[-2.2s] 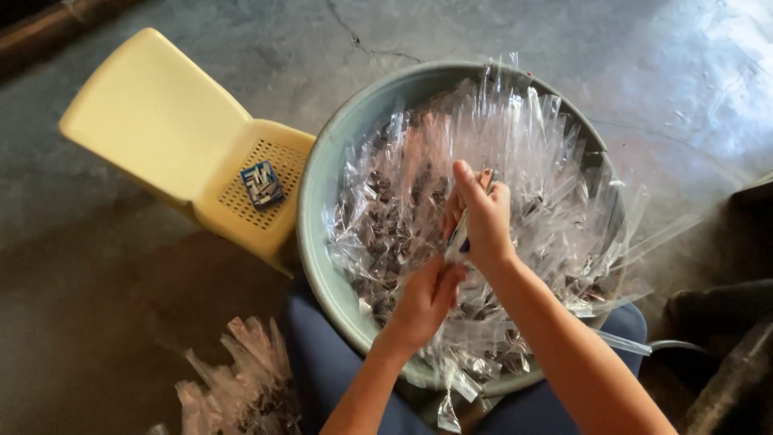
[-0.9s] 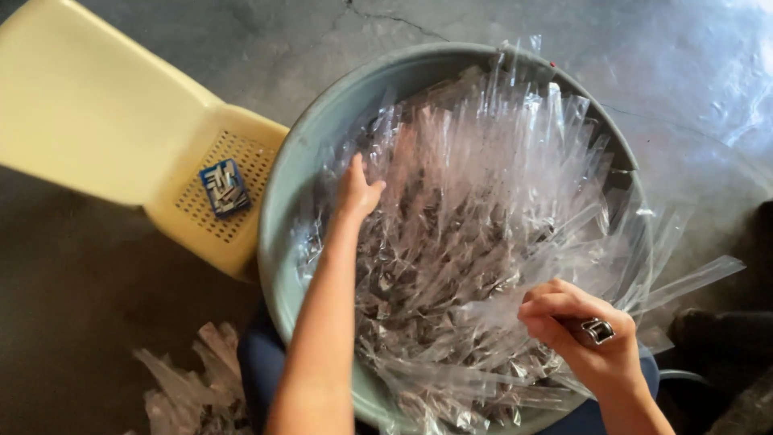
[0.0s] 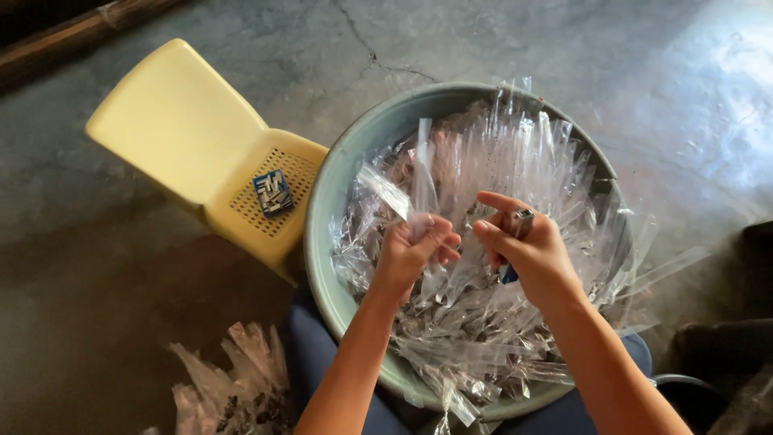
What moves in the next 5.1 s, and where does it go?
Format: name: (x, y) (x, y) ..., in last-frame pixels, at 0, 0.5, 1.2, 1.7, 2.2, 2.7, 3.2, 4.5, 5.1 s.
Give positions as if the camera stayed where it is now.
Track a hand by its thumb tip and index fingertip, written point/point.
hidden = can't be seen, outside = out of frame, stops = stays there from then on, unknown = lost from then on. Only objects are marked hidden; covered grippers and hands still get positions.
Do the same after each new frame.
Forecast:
blue and silver stapler: (515, 244) (527, 221) (520, 235) (503, 248) (499, 248) (485, 234) (473, 264) (533, 227) (558, 236)
bunch of clear plastic sleeves: (408, 208) (457, 245) (449, 264) (445, 262) (446, 265) (448, 266) (432, 266) hidden hidden
left hand: (445, 224)/(446, 228) (454, 274)/(465, 286) (447, 273)/(468, 294) (452, 301)/(456, 279) (429, 276)/(452, 246) (473, 283)/(472, 274) (433, 256)/(442, 284) (245, 389)/(226, 412) (367, 213)/(358, 204)
right hand: (478, 226)/(478, 206) (492, 196)/(485, 180) (478, 234)/(469, 207) (465, 254)/(446, 222) (462, 253)/(442, 224) (444, 255)/(451, 241) (459, 217)/(445, 212) (509, 232)/(510, 231) (525, 230)/(527, 227)

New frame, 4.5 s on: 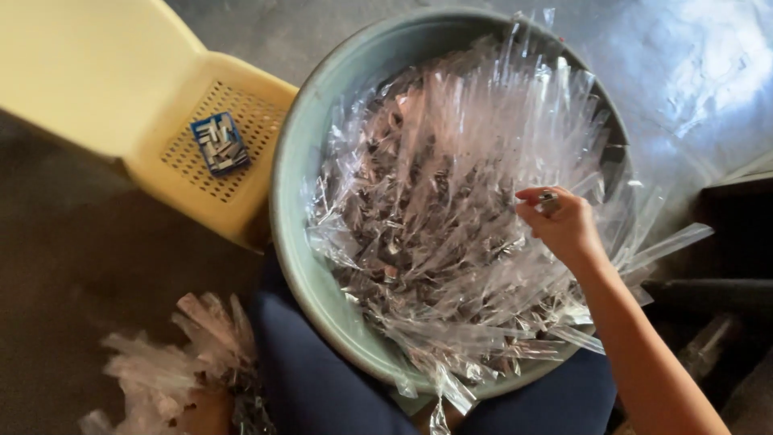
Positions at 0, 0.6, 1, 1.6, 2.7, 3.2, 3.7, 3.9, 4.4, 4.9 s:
blue and silver stapler: (547, 204) (589, 224) (608, 245) (588, 236) (628, 223) (583, 253) (572, 230) (497, 256) (524, 222) (629, 256)
bunch of clear plastic sleeves: hidden (346, 150) (382, 156) (487, 220) (545, 243) (508, 273) (480, 251) (454, 236) (452, 296) (159, 347)
left hand: (208, 373)/(187, 399) (347, 173)/(335, 161) (399, 172)/(388, 169) (539, 234)/(500, 202) (517, 262)/(523, 218) (491, 285)/(501, 254) (474, 263)/(484, 290) (450, 248)/(458, 279) (444, 329)/(440, 340) (161, 336)/(120, 342)
right hand: (519, 208)/(519, 206) (550, 214)/(552, 211) (553, 241)/(551, 233) (537, 223)/(539, 206) (575, 209)/(573, 198) (514, 269)/(512, 238) (526, 209)/(522, 181) (496, 208)/(477, 186) (511, 170)/(509, 217) (590, 256)/(591, 249)

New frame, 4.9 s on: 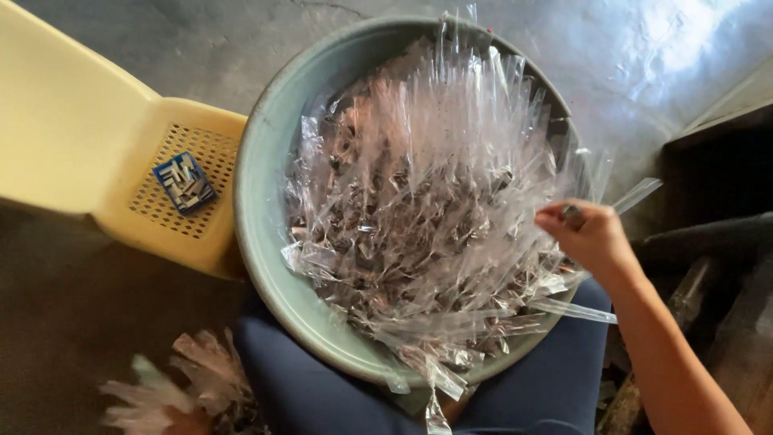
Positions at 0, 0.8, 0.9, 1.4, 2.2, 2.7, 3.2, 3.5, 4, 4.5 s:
blue and silver stapler: (571, 217) (567, 192) (572, 184) (581, 174) (550, 199) (500, 210) (603, 195) (570, 196) (496, 192) (456, 208)
bunch of clear plastic sleeves: hidden (411, 129) (411, 128) (475, 189) (456, 243) (454, 280) (469, 238) (473, 197) (429, 241) (406, 213)
left hand: (157, 381)/(116, 395) (423, 155)/(412, 148) (421, 148)/(419, 147) (464, 197)/(478, 182) (396, 226)/(417, 208) (478, 309)/(477, 304) (394, 268)/(377, 259) (367, 214)/(364, 222) (425, 230)/(433, 205) (415, 223)/(425, 258)
right hand: (537, 225)/(538, 218) (532, 180)/(536, 166) (532, 173)/(534, 162) (522, 178)/(518, 146) (480, 226)/(485, 212) (450, 256)/(439, 226) (529, 208)/(531, 199) (510, 206)/(507, 195) (442, 210)/(447, 200) (433, 175)/(423, 162)

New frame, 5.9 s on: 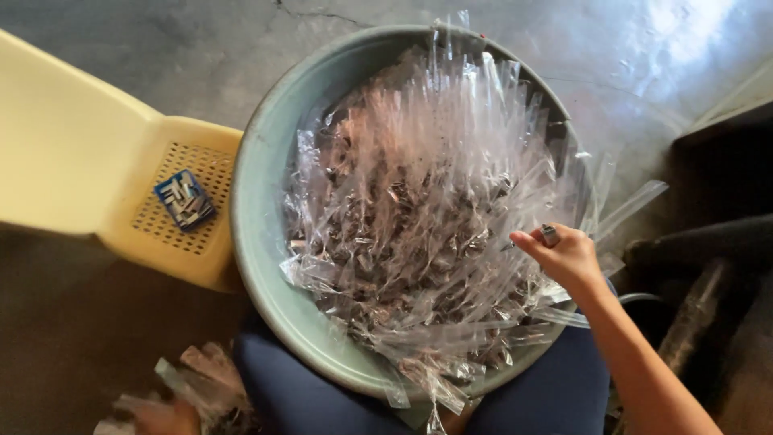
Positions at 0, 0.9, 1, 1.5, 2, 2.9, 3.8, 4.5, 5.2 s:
blue and silver stapler: (550, 237) (563, 235) (560, 239) (512, 205) (512, 198) (489, 216) (432, 213) (335, 212) (444, 231)
bunch of clear plastic sleeves: hidden (395, 136) (383, 148) (431, 223) (440, 239) (423, 264) (417, 276) outside hidden
left hand: (168, 372)/(126, 377) (413, 149)/(403, 154) (414, 159)/(395, 165) (450, 236)/(445, 210) (428, 269)/(444, 235) (415, 268)/(439, 251) (432, 286)/(432, 313) (114, 434)/(130, 408) (312, 179)/(286, 161)
right hand: (520, 237)/(533, 241) (525, 224)/(525, 218) (514, 233)/(515, 224) (465, 187)/(464, 180) (462, 203)/(448, 174) (427, 243)/(432, 222) (410, 163)/(419, 222) (319, 224)/(318, 222) (410, 237)/(407, 238)

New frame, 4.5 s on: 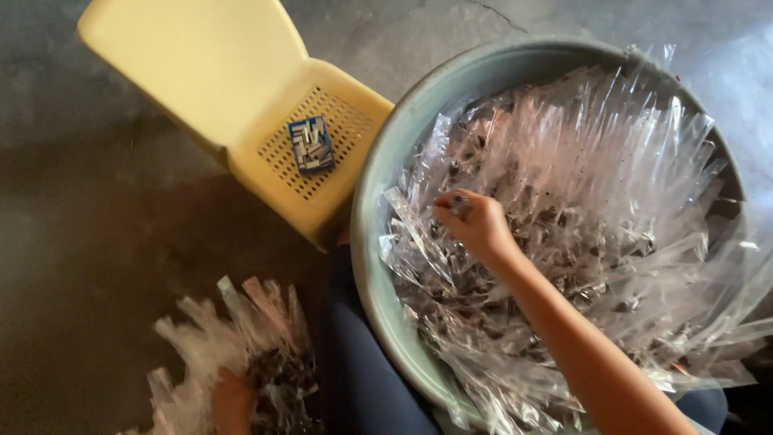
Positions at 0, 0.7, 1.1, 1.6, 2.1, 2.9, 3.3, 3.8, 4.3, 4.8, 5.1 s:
blue and silver stapler: (458, 205) (573, 270) (649, 280) (681, 280) (705, 265) (689, 249) (704, 276) (666, 262) (683, 251) (569, 248) (558, 214)
bunch of clear plastic sleeves: hidden (431, 137) (493, 153) (587, 278) (600, 267) (596, 263) (583, 265) (582, 288) (568, 270) (523, 292) (343, 278)
left hand: (175, 324)/(190, 305) (431, 163)/(412, 137) (499, 171)/(495, 172) (611, 258)/(567, 238) (594, 272)/(585, 257) (567, 290)/(575, 255) (553, 251)/(557, 225) (565, 304)/(594, 239) (560, 278)/(561, 321) (533, 310)/(525, 336) (336, 319)/(348, 317)
right hand: (438, 212)/(436, 209) (534, 261)/(529, 261) (597, 265)/(594, 262) (631, 254)/(618, 220) (655, 238)/(644, 220) (660, 219)/(642, 208) (637, 281)/(630, 218) (583, 279)/(589, 258) (637, 219)/(627, 182) (568, 190)/(551, 241) (561, 166)/(554, 201)

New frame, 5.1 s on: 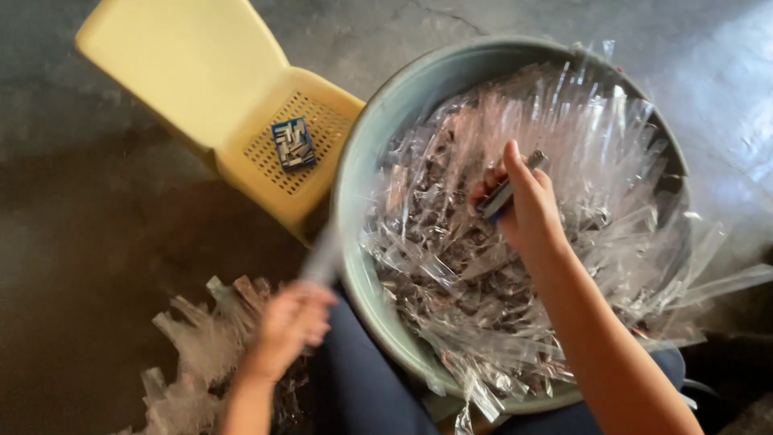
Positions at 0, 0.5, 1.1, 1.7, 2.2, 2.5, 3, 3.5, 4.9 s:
blue and silver stapler: (507, 188) (463, 219) (264, 229) (234, 269) (228, 254) (225, 254) (302, 249) (493, 340) (462, 401)
bunch of clear plastic sleeves: (321, 263) (199, 343) hidden hidden hidden hidden hidden hidden hidden
strip of metal staples: hidden hidden hidden hidden (287, 133) (287, 136) (380, 178) (560, 350) hidden
left hand: (316, 301)/(328, 300) (232, 355)/(205, 358) (213, 268)/(232, 235) (211, 257)/(233, 249) (215, 240)/(237, 235) (215, 238)/(236, 233) (297, 248)/(300, 296) (505, 336)/(493, 358) (510, 346)/(517, 352)
right hand: (506, 145)/(503, 177) (442, 203)/(439, 230) (297, 261)/(291, 248) (298, 144)/(300, 150) (291, 139)/(285, 136) (288, 143)/(290, 134) (385, 195)/(375, 177) (574, 358)/(567, 357) (531, 377)/(520, 369)

